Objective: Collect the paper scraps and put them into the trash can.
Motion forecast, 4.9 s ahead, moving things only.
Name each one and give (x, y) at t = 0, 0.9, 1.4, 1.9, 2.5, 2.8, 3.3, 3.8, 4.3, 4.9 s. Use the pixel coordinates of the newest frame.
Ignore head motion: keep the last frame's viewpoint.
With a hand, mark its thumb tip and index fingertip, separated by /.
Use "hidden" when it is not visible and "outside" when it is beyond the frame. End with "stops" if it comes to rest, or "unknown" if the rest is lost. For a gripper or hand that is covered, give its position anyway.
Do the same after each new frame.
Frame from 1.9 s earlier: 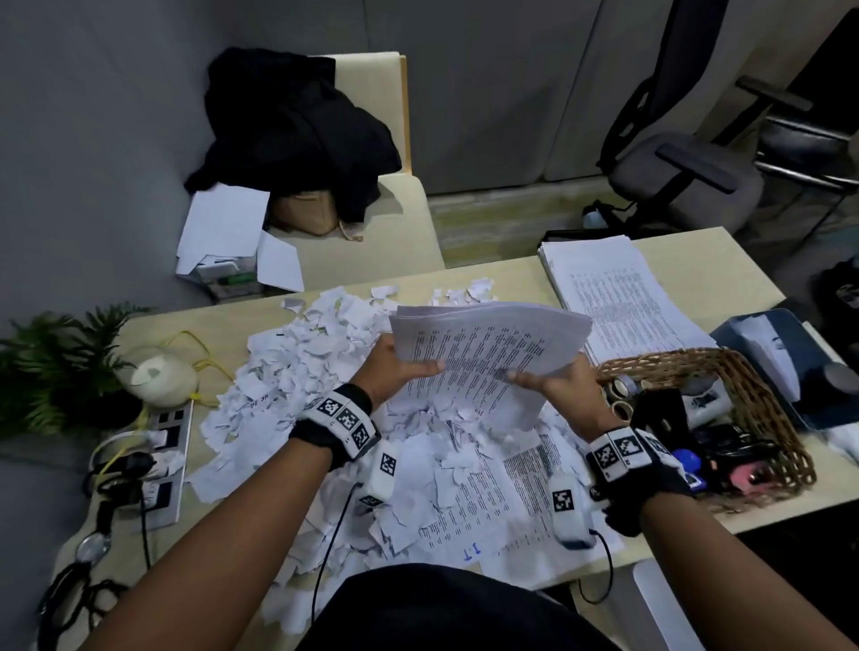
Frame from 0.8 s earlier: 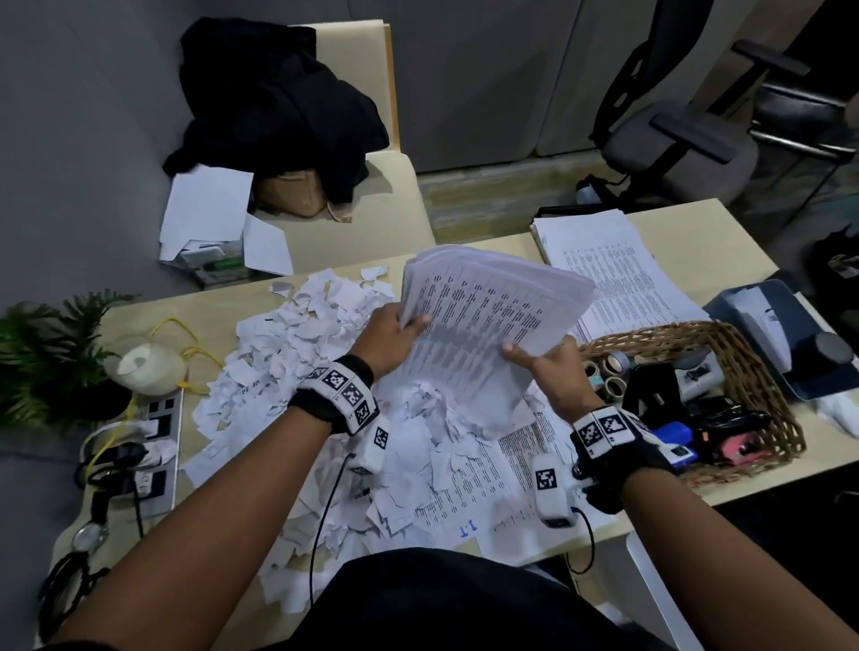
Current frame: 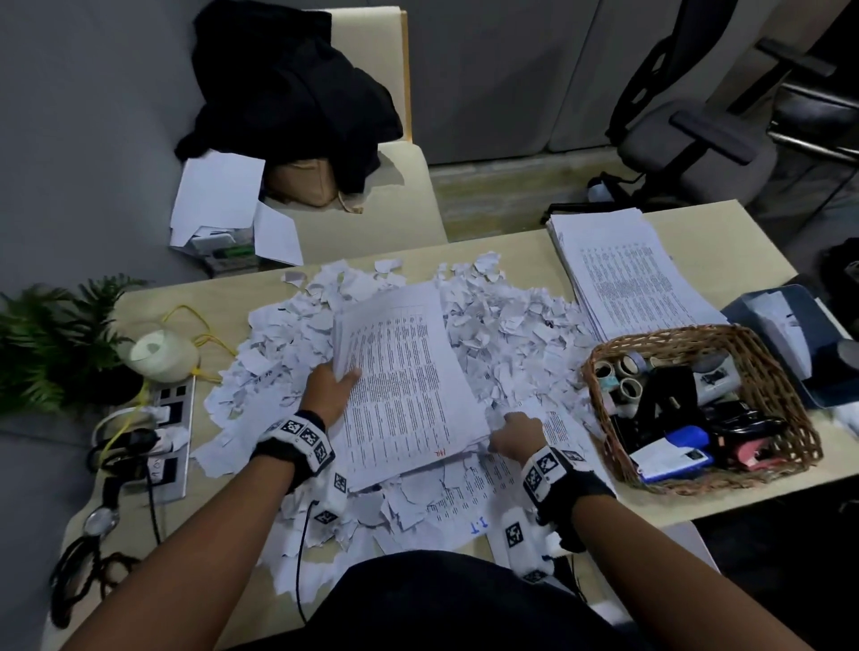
sheaf of printed papers: (400, 383) (382, 404) (365, 393) (306, 358) (338, 328) (342, 295) (366, 284) (379, 338) (381, 369) (383, 372)
printed sheet with blue mark: (456, 494) (487, 443) (427, 365) (355, 313) (329, 320) (321, 293) (357, 282) (382, 332) (383, 361) (381, 366)
printed sheet: (544, 463) (544, 463) (544, 463) (544, 463) (544, 463) (544, 463) (544, 463) (525, 477) (524, 427) (509, 424)
left hand: (359, 367)/(353, 368) (351, 381)/(345, 375) (330, 365)/(326, 376) (295, 336)/(296, 329) (268, 311)/(273, 309) (313, 306)/(291, 302) (324, 296)/(327, 313) (339, 337)/(340, 341) (341, 357)/(340, 365) (340, 360)/(334, 366)
right hand: (489, 441)/(500, 434) (514, 382)/(508, 371) (490, 319)/(489, 304) (433, 333)/(440, 311) (388, 331)/(400, 309) (375, 320)/(392, 292) (519, 372)/(515, 359) (525, 416)/(530, 418) (502, 347)/(516, 377) (512, 365)/(518, 376)

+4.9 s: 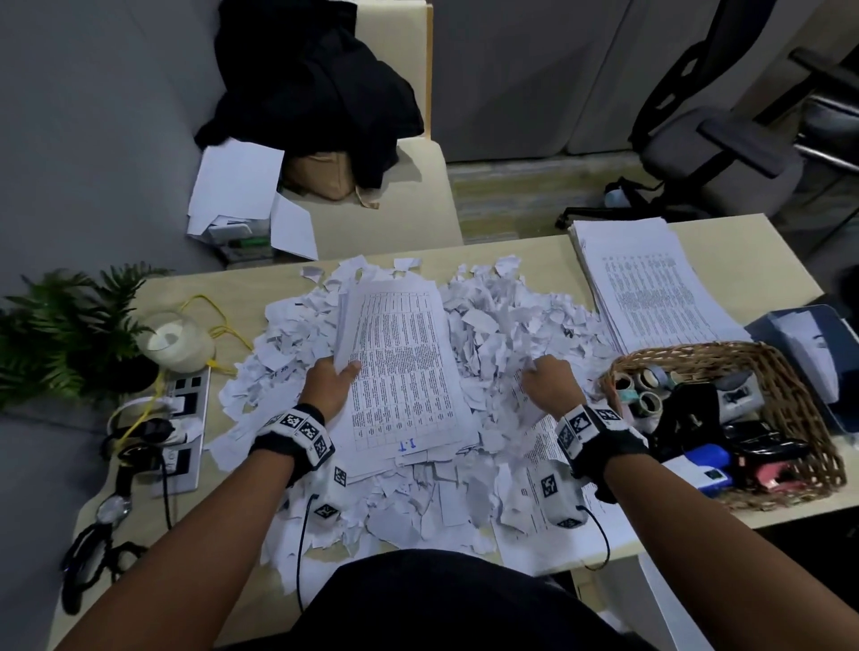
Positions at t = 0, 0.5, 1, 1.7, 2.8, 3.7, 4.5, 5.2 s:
sheaf of printed papers: (400, 373) (399, 378) (391, 379) (385, 386) (430, 370) (425, 394) (407, 392) (397, 401)
printed sheet: (534, 436) (513, 377) (475, 348) (383, 386) (436, 365) (441, 397) (412, 392) (342, 368)
printed sheet: (550, 517) (550, 517) (550, 517) (550, 517) (556, 457) (583, 466) (561, 342) (419, 368)
left hand: (357, 359)/(351, 364) (356, 365)/(351, 367) (354, 368)/(349, 371) (353, 348)/(339, 359) (396, 351)/(387, 339) (392, 375)/(382, 366) (376, 376)/(361, 365) (358, 351)/(362, 364)
right hand: (532, 374)/(539, 385) (549, 332)/(553, 336) (574, 286)/(585, 294) (454, 405)/(454, 407) (572, 454)/(583, 457) (551, 450)/(586, 419) (555, 319)/(568, 278) (460, 373)/(478, 357)

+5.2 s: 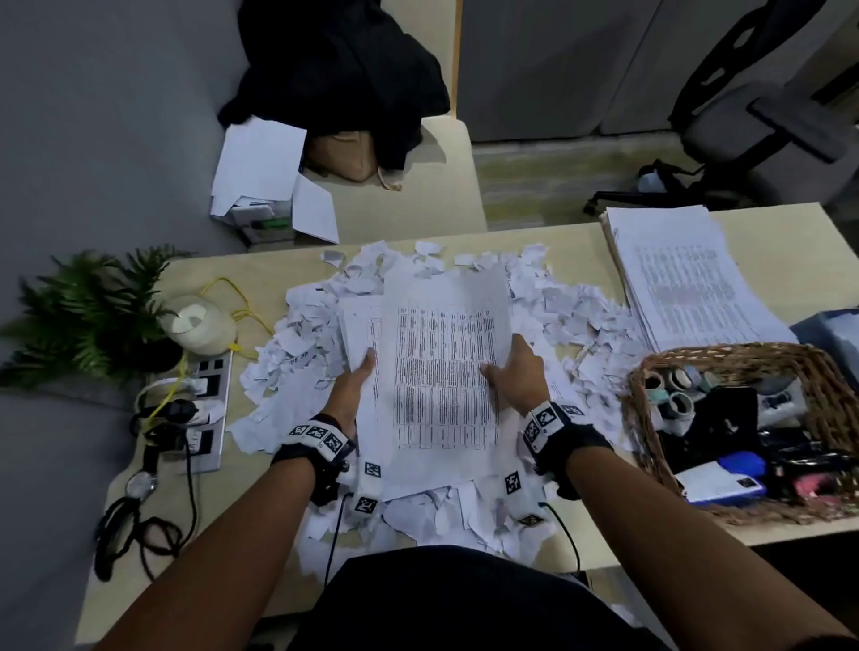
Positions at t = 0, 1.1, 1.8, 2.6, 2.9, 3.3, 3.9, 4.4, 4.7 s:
sheaf of printed papers: (416, 392) (420, 390) (423, 394) (422, 392) (422, 396) (422, 434) (425, 369) (423, 295) (411, 298)
printed sheet: (446, 376) (423, 393) (425, 395) (424, 394) (424, 399) (429, 448) hidden hidden hidden
printed sheet with red mark: hidden hidden (558, 420) (576, 369) (580, 341) (469, 295) (429, 376) (423, 300) (412, 309)
left hand: (378, 341)/(381, 353) (391, 374)/(372, 360) (394, 373)/(369, 366) (388, 369)/(358, 359) (391, 368)/(369, 360) (393, 372)/(368, 364) (399, 347)/(378, 332) (390, 311)/(363, 292) (367, 317)/(353, 313)
right hand: (481, 366)/(501, 350) (551, 354)/(548, 346) (532, 380)/(535, 374) (578, 335)/(582, 337) (589, 301)/(593, 289) (518, 296)/(524, 269) (460, 359)/(490, 338) (458, 323)/(463, 291) (488, 379)/(488, 363)

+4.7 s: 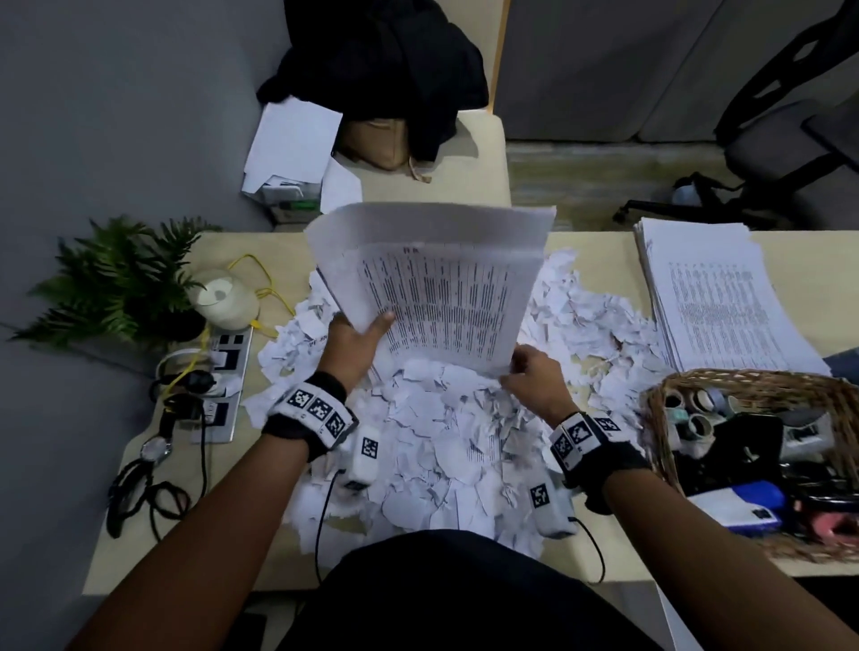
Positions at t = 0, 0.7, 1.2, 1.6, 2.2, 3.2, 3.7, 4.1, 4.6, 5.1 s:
sheaf of printed papers: (436, 293) (401, 368) (401, 373) (397, 369) (401, 370) (400, 377) (402, 379) stops
printed sheet with red mark: (436, 303) (402, 379) (402, 384) (398, 379) (402, 380) hidden hidden hidden hidden hidden
printed sheet with handwritten heading: hidden (516, 443) (514, 429) (528, 423) (568, 382) (403, 388) (405, 391) stops
creased printed sheets: hidden hidden hidden hidden hidden hidden hidden (528, 452) (548, 435) (559, 405)
left hand: (390, 307)/(376, 302) (362, 360)/(353, 360) (360, 370)/(350, 367) (356, 365)/(346, 359) (361, 366)/(351, 361) (380, 379)/(360, 363) stops
right hand: (504, 381)/(505, 365) (533, 411)/(537, 404) (494, 410)/(531, 402) (525, 366)/(571, 375) (570, 324)/(610, 357) (447, 366)/(452, 370) (560, 421)/(559, 419) (538, 405)/(540, 413) (543, 381)/(550, 391) (560, 369)/(575, 361)

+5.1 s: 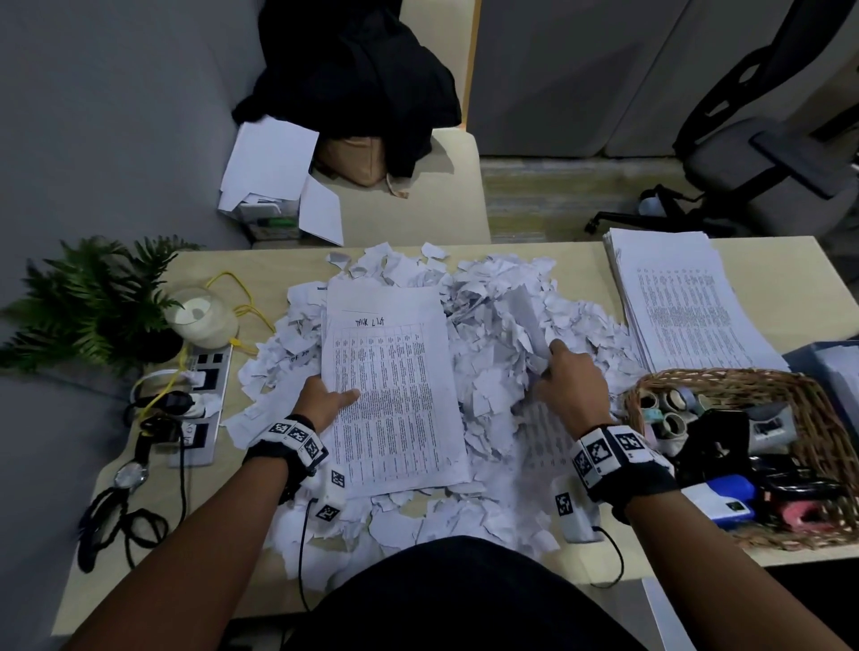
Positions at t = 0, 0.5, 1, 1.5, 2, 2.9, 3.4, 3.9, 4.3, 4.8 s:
sheaf of printed papers: (392, 389) (392, 392) (392, 390) (390, 395) (391, 394) (393, 345) (393, 316) (394, 256) (326, 318) (325, 349)
printed sheet with handwritten heading: (395, 400) (393, 400) (393, 399) (336, 380) hidden hidden hidden hidden hidden hidden
creased printed sheets: (540, 409) (570, 355) (569, 291) (409, 401) (400, 399) (397, 352) (394, 328) (395, 276) (330, 333) (329, 360)
left hand: (360, 389)/(338, 378) (359, 387)/(336, 374) (360, 386)/(337, 376) (346, 388)/(347, 388) (364, 385)/(350, 371) (355, 354)/(354, 324) (358, 337)/(346, 322) (342, 289)/(342, 286) (279, 327)/(277, 326) (282, 358)/(279, 360)
right hand: (539, 374)/(553, 366) (617, 334)/(618, 322) (620, 253)/(637, 237) (461, 381)/(467, 382) (447, 388)/(448, 338) (427, 353)/(438, 331) (421, 348)/(431, 322) (421, 314)/(432, 301) (444, 356)/(436, 327) (472, 387)/(474, 372)

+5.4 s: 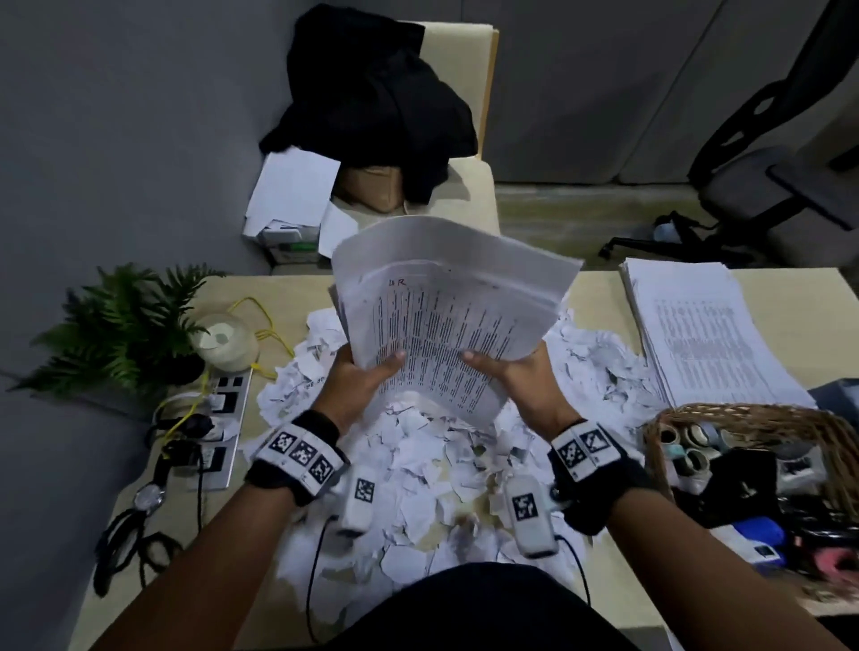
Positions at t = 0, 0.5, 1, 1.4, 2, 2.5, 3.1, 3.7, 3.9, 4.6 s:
sheaf of printed papers: (443, 319) (626, 222) (753, 269) (704, 332) stops
creased printed sheets: (443, 336) (625, 245) (754, 281) (707, 338) stops
pile of white paper scraps: (450, 436) (450, 436) (450, 436) (450, 436) (450, 436) (450, 436) (434, 407) (432, 400) (431, 401) (434, 394)
left hand: (409, 339)/(390, 352) (583, 260)/(572, 231) (703, 295)/(700, 286) (676, 341)/(664, 339) (651, 325)/(643, 330) (600, 420)/(591, 421) (516, 603)/(515, 554) (454, 506)/(470, 513) (444, 498)/(458, 495) (479, 529)/(488, 502)
right hand: (467, 356)/(477, 329) (669, 247)/(701, 211) (804, 277)/(823, 250) (770, 325)/(767, 308) (733, 311)/(733, 294) (652, 403)/(650, 388) (546, 572)/(548, 532) (545, 535)/(544, 521) (557, 516)/(563, 506) (528, 531)/(536, 511)

